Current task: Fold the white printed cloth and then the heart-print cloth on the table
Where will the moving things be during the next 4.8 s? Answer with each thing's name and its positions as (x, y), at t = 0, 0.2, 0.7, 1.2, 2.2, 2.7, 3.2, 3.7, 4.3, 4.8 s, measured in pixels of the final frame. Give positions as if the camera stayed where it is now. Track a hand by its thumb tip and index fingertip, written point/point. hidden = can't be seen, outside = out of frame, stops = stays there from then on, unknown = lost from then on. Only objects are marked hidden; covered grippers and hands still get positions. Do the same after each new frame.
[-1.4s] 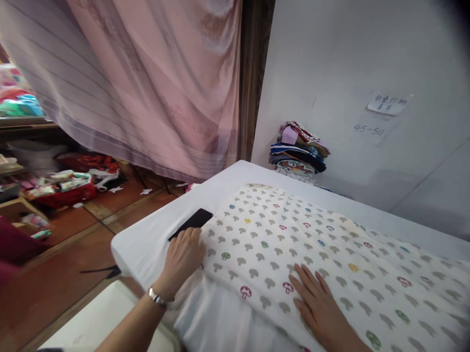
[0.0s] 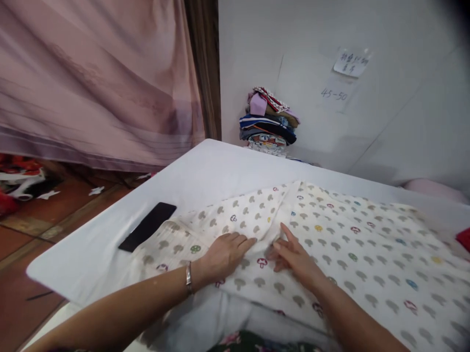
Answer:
white mushroom-print cloth: (323, 249) (329, 252) (328, 250) (328, 249) (335, 261) (336, 260) (336, 256) (334, 256) (345, 263) (341, 266)
left hand: (245, 254)/(256, 245) (251, 263)/(252, 246) (245, 251)/(248, 251) (247, 234)/(250, 228) (273, 269)/(268, 259) (263, 263)/(267, 261) (257, 262)/(265, 259) (245, 254)/(257, 244) (259, 263)/(258, 245) (249, 264)/(248, 256)
right hand: (277, 243)/(284, 225) (274, 251)/(277, 229) (269, 268)/(260, 256) (274, 261)/(265, 256) (274, 262)/(268, 260) (272, 264)/(265, 252) (278, 251)/(271, 241) (273, 248)/(269, 248) (263, 251)/(257, 250) (299, 221)/(292, 218)

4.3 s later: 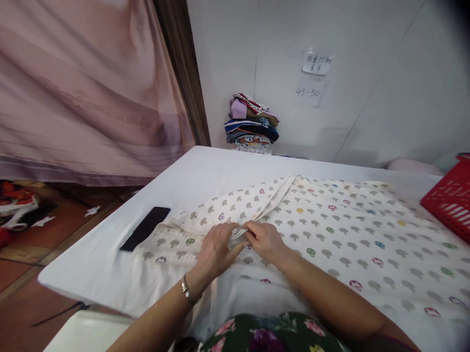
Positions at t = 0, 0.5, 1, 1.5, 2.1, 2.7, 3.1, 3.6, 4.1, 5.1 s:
left hand: (242, 242)/(240, 227) (233, 242)/(233, 237) (229, 243)/(229, 238) (224, 244)/(225, 238) (225, 254)/(231, 248) (230, 266)/(234, 266) (230, 266)/(234, 264) (228, 265)/(233, 261) (217, 235)/(218, 229) (246, 223)/(250, 217)
right hand: (247, 233)/(242, 233) (279, 206)/(274, 204) (281, 197)/(276, 196) (284, 206)/(278, 206) (281, 208)/(276, 206) (280, 218)/(273, 217) (274, 224)/(268, 224) (275, 226)/(269, 226) (272, 219)/(268, 220) (252, 223)/(248, 220)

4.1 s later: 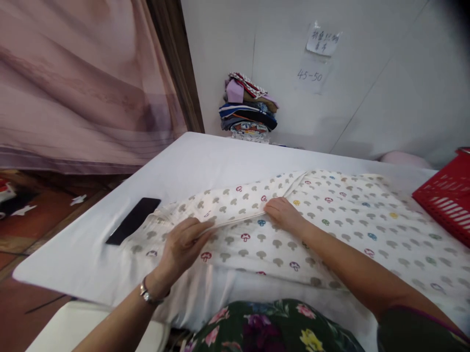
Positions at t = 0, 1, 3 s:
white mushroom-print cloth: (312, 220) (315, 228) (280, 235)
left hand: (210, 230)/(212, 224) (241, 216)/(245, 210) (221, 202)/(226, 192)
right hand: (268, 212)/(263, 213) (248, 217)/(243, 213) (288, 218)/(277, 210)

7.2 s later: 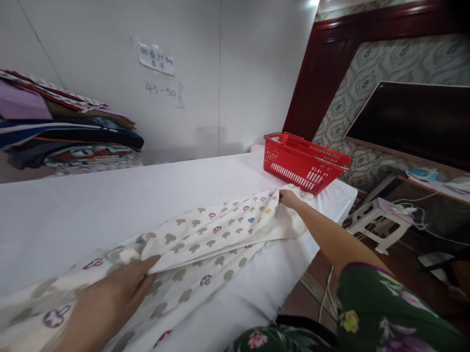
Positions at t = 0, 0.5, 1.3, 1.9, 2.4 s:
right hand: (280, 200)/(277, 198) (272, 203)/(272, 193) (271, 199)/(266, 194) (311, 227)/(302, 223) (308, 221)/(306, 221)

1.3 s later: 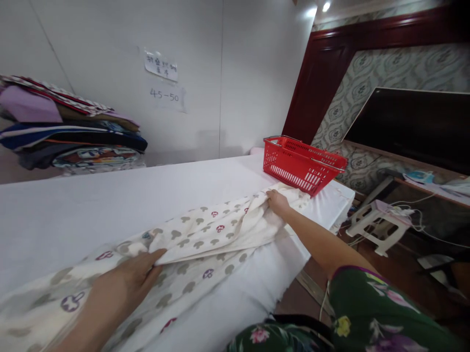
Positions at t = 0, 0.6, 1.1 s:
right hand: (270, 199)/(266, 195) (309, 226)/(300, 223) (306, 221)/(304, 221)

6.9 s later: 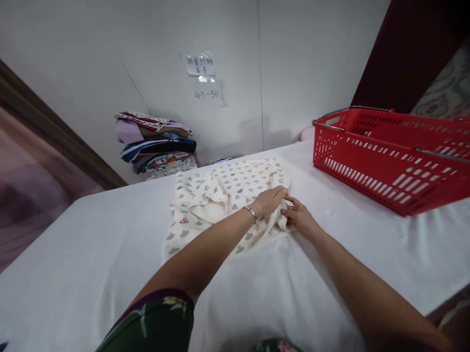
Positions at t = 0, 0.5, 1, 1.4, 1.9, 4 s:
white mushroom-print cloth: (226, 200) (228, 200) (230, 200) (230, 202) (236, 210) (217, 156)
left hand: (285, 191)/(287, 198) (295, 201)/(300, 189) unknown
right hand: (281, 210)/(282, 198) (286, 213)/(284, 197) (283, 215)/(290, 189) (284, 214)/(291, 192) (291, 203)/(296, 186) (362, 118)/(366, 106)

